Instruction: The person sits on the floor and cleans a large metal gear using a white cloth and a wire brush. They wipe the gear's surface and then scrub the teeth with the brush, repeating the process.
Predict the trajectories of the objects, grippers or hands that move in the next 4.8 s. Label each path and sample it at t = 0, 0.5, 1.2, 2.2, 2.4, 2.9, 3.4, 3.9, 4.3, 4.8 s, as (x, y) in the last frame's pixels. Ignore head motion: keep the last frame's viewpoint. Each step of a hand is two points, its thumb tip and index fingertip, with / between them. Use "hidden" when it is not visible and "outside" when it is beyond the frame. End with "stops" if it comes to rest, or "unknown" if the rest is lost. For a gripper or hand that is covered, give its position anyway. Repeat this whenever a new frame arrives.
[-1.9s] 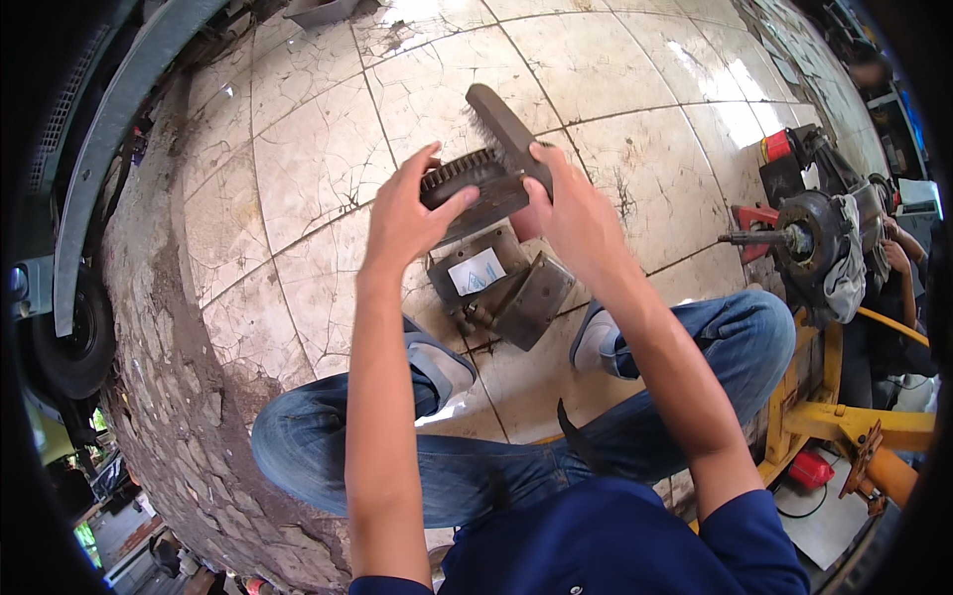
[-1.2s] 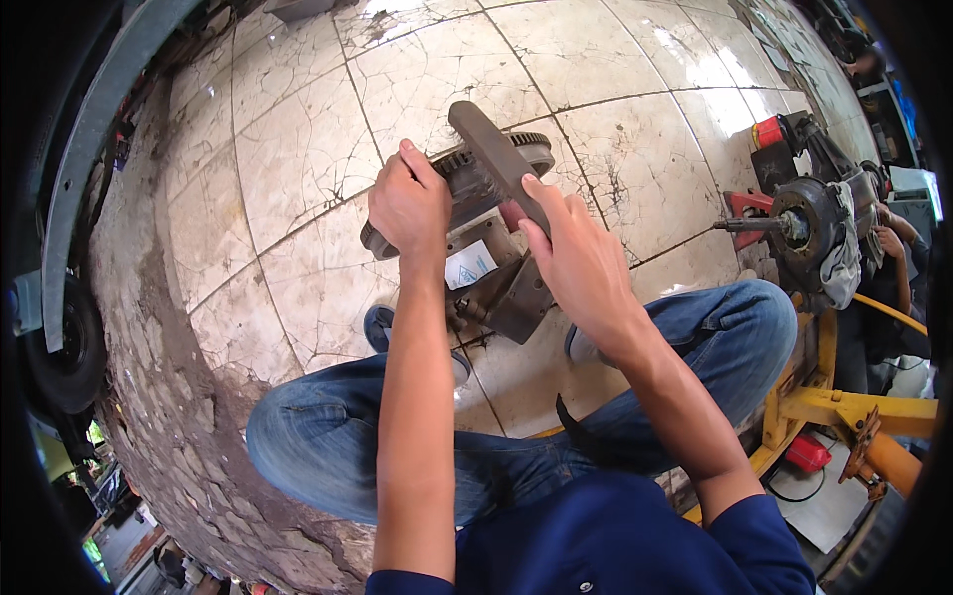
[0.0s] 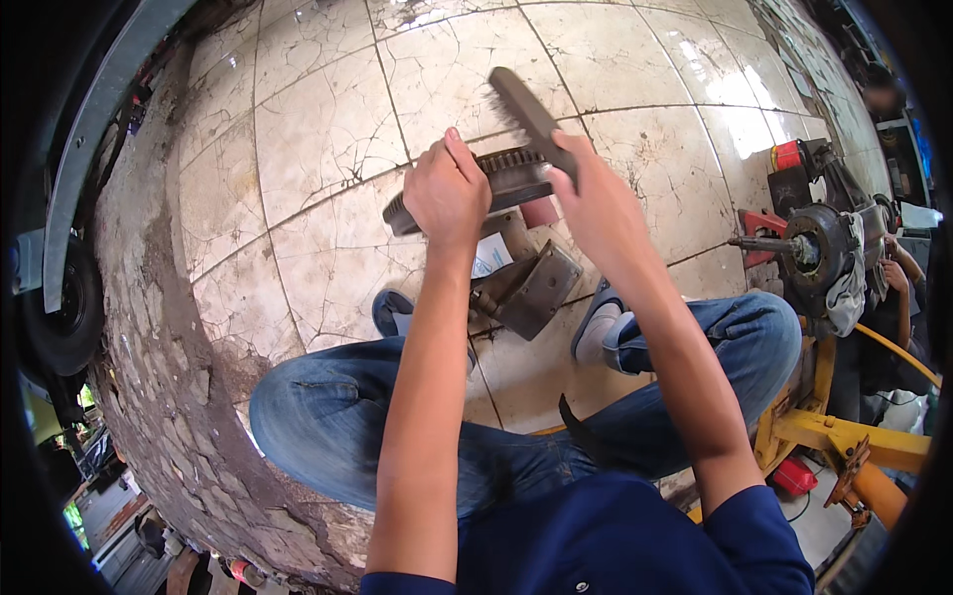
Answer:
large toothed metal gear: (488, 181) (475, 185) (472, 176) (467, 183) (476, 182) (476, 179) (473, 181) (472, 184) (465, 177) (465, 179)
wire brush: (536, 122) (564, 167) (510, 141) (524, 145) (527, 107) (536, 117) (534, 112) (525, 135) (511, 129) (528, 142)
left hand: (451, 129)/(462, 156) (417, 140)/(437, 167) (405, 131)/(421, 159) (402, 134)/(423, 162) (411, 139)/(430, 165) (406, 131)/(427, 159) (396, 136)/(415, 164) (403, 136)/(423, 162) (391, 131)/(409, 157) (390, 129)/(411, 155)
right hand: (553, 173)/(561, 141) (576, 227)/(589, 191) (531, 204)/(539, 163) (541, 191)/(550, 158) (539, 146)/(548, 117) (550, 157)/(560, 127) (544, 153)/(555, 121) (540, 181)/(551, 146) (530, 175)/(540, 144) (544, 196)/(554, 162)

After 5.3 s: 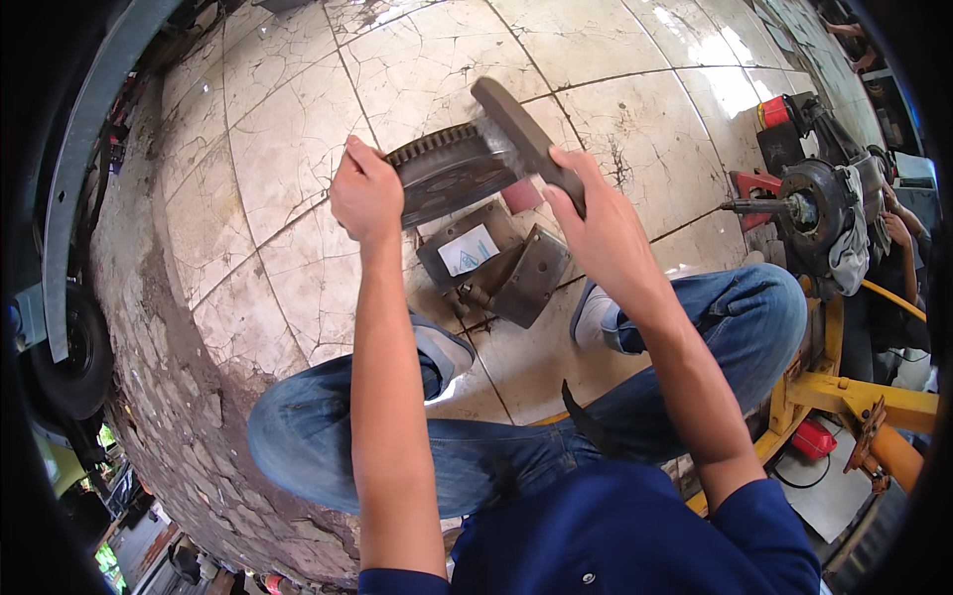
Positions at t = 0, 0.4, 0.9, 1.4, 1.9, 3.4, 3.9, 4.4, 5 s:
large toothed metal gear: (438, 176) (439, 177) (436, 179) (425, 181) (434, 181) (440, 176) (435, 180) (443, 179) (458, 168)
wire brush: (530, 140) (501, 116) (483, 99) (467, 92) (469, 106) (508, 143) (499, 129) (509, 137) (500, 110)
left hand: (352, 137)/(379, 160) (357, 140)/(384, 166) (349, 145)/(375, 169) (334, 156)/(360, 177) (337, 152)/(364, 174) (362, 135)/(383, 158) (355, 144)/(377, 166) (371, 138)/(388, 158) (431, 123)/(429, 131)
right hand: (553, 187)/(560, 154) (516, 169)/(527, 132) (499, 153)/(508, 118) (480, 135)/(487, 103) (484, 152)/(492, 119) (530, 198)/(541, 160) (520, 187)/(529, 153) (526, 192)/(537, 152) (516, 158)/(528, 126)

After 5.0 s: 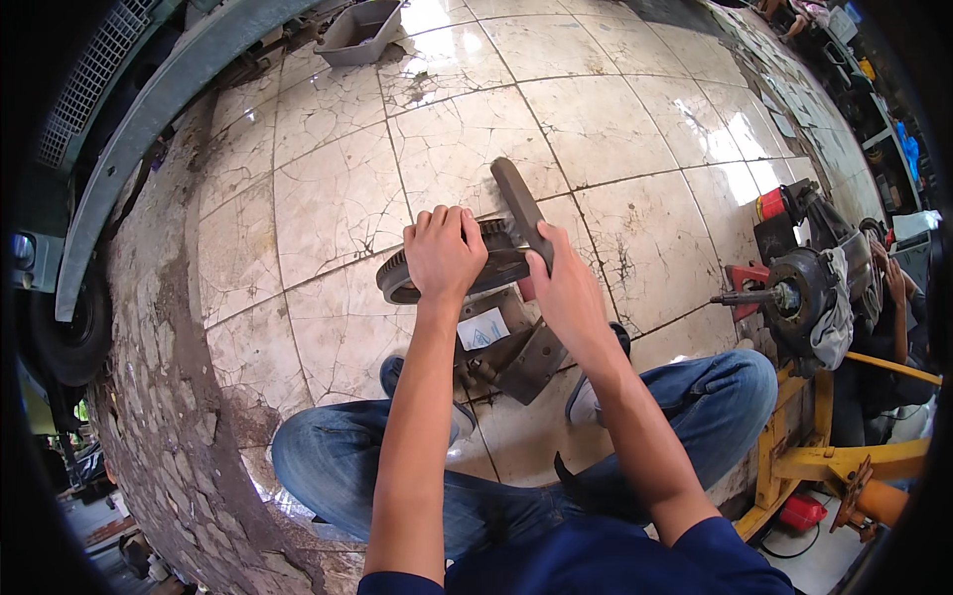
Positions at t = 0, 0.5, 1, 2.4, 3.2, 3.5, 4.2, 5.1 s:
large toothed metal gear: (482, 256) (479, 263) (471, 259) (467, 262) (459, 269) (453, 268) (464, 266) (469, 270)
wire brush: (524, 211) (509, 205) (515, 202) (538, 226) (519, 220) (514, 241) (559, 251) (547, 236)
left hand: (465, 214)/(461, 220) (452, 222)/(450, 229) (444, 220)/(443, 229) (421, 218)/(422, 227) (411, 230)/(417, 241) (398, 233)/(404, 237) (478, 269)/(469, 233) (473, 268)/(451, 235)
right hand: (533, 254)/(546, 227) (519, 252)/(532, 223) (525, 238)/(536, 214) (544, 264)/(555, 242) (522, 258)/(534, 234) (523, 284)/(533, 259) (560, 282)/(573, 265) (548, 274)/(559, 253)

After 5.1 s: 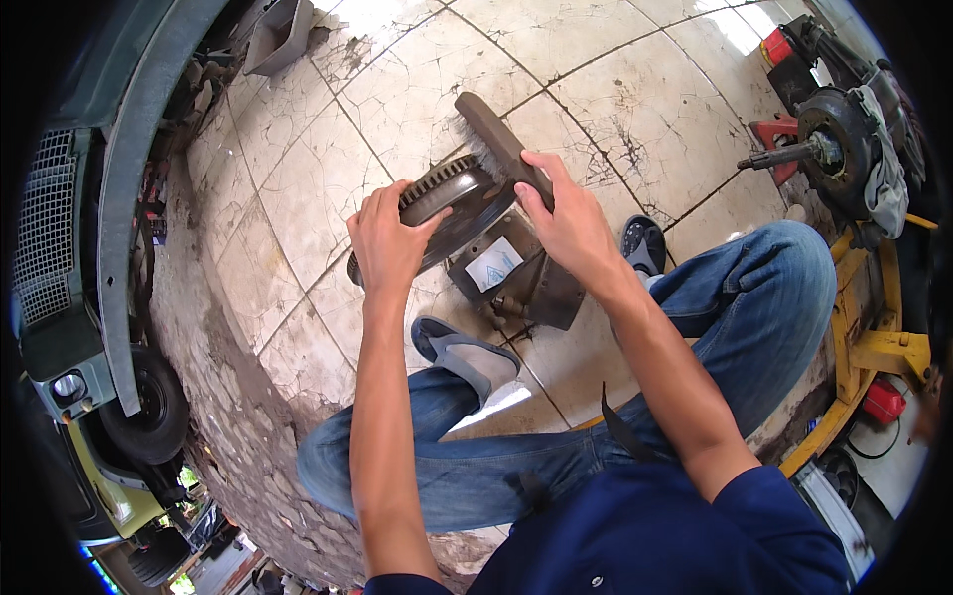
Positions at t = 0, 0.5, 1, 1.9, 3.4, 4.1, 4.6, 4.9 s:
large toothed metal gear: (442, 214) (439, 215) (439, 211) (436, 216) (430, 228) stops
wire brush: (506, 149) (464, 176) (450, 151) (448, 146) (462, 194) (480, 185) (470, 185) (441, 152)
left hand: (445, 211)/(410, 186) (448, 220)/(407, 192) (460, 222)/(413, 197) (457, 216)/(414, 194) (428, 223)/(394, 203) (440, 238)/(401, 213) (441, 222)/(400, 201) (445, 222)/(403, 204)
right hand: (521, 191)/(529, 162) (487, 233)/(492, 192) (467, 199)/(471, 160) (471, 188)/(473, 152) (483, 243)/(490, 203) (507, 243)/(512, 203) (492, 237)/(498, 196) (460, 195)/(464, 157)

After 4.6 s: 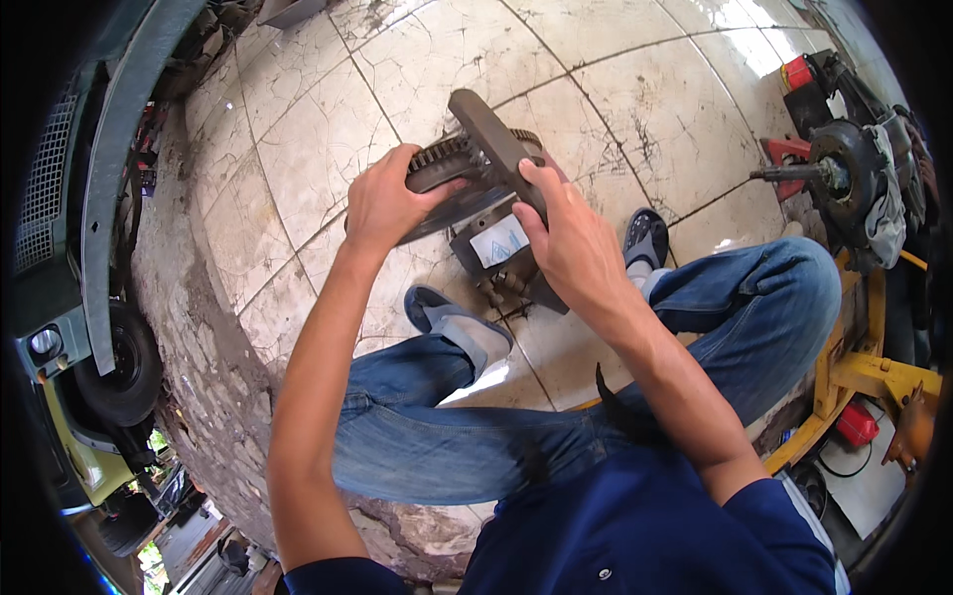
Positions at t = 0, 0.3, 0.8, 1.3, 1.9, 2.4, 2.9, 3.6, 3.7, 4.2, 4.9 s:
large toothed metal gear: (447, 187) (446, 188) (453, 188) (449, 188) (453, 185) (431, 196) (423, 207) (452, 194) stops
wire brush: (502, 149) (475, 112) (489, 126) (501, 140) (575, 189) (561, 202) (555, 218) (568, 196) (557, 191) (482, 129) (463, 142)
left hand: (460, 185)/(418, 159) (465, 185)/(421, 162) (472, 189)/(431, 162) (458, 181)/(416, 159) (446, 200)/(412, 151) (423, 211)/(398, 155) (399, 217)/(376, 184) (435, 200)/(408, 162) (441, 198)/(411, 160) (445, 185)/(420, 156) (447, 186)/(417, 165)
right hand: (519, 203)/(529, 164) (488, 158)/(496, 120) (508, 176)/(516, 137) (525, 194)/(533, 155) (588, 240)/(606, 204) (581, 245)/(591, 215) (574, 252)/(584, 228) (583, 244)/(588, 210) (575, 245)/(583, 206) (506, 180)/(505, 141) (487, 194)/(486, 151)

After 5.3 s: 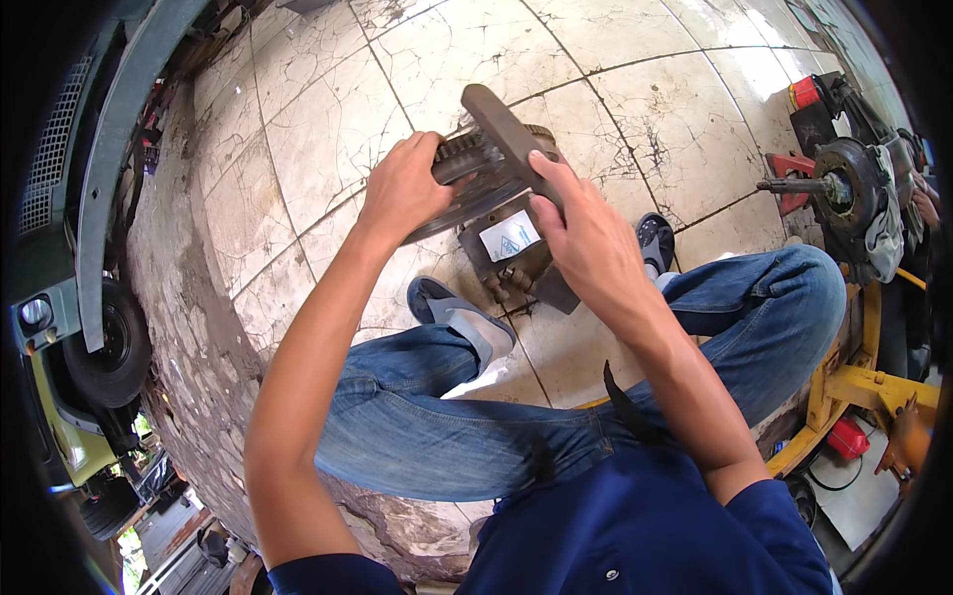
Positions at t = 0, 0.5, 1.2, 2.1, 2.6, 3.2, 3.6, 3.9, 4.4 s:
wire brush: (512, 143) (502, 122) (500, 137) (489, 128) (474, 121) (474, 117) (478, 97) (520, 146) (482, 124)
right hand: (537, 201)/(538, 155) (526, 166)/(527, 128) (529, 198)/(528, 149) (520, 182)/(519, 136) (505, 170)/(505, 125) (501, 169)/(500, 127) (497, 138)/(504, 107) (547, 206)/(551, 163) (512, 171)/(511, 130)

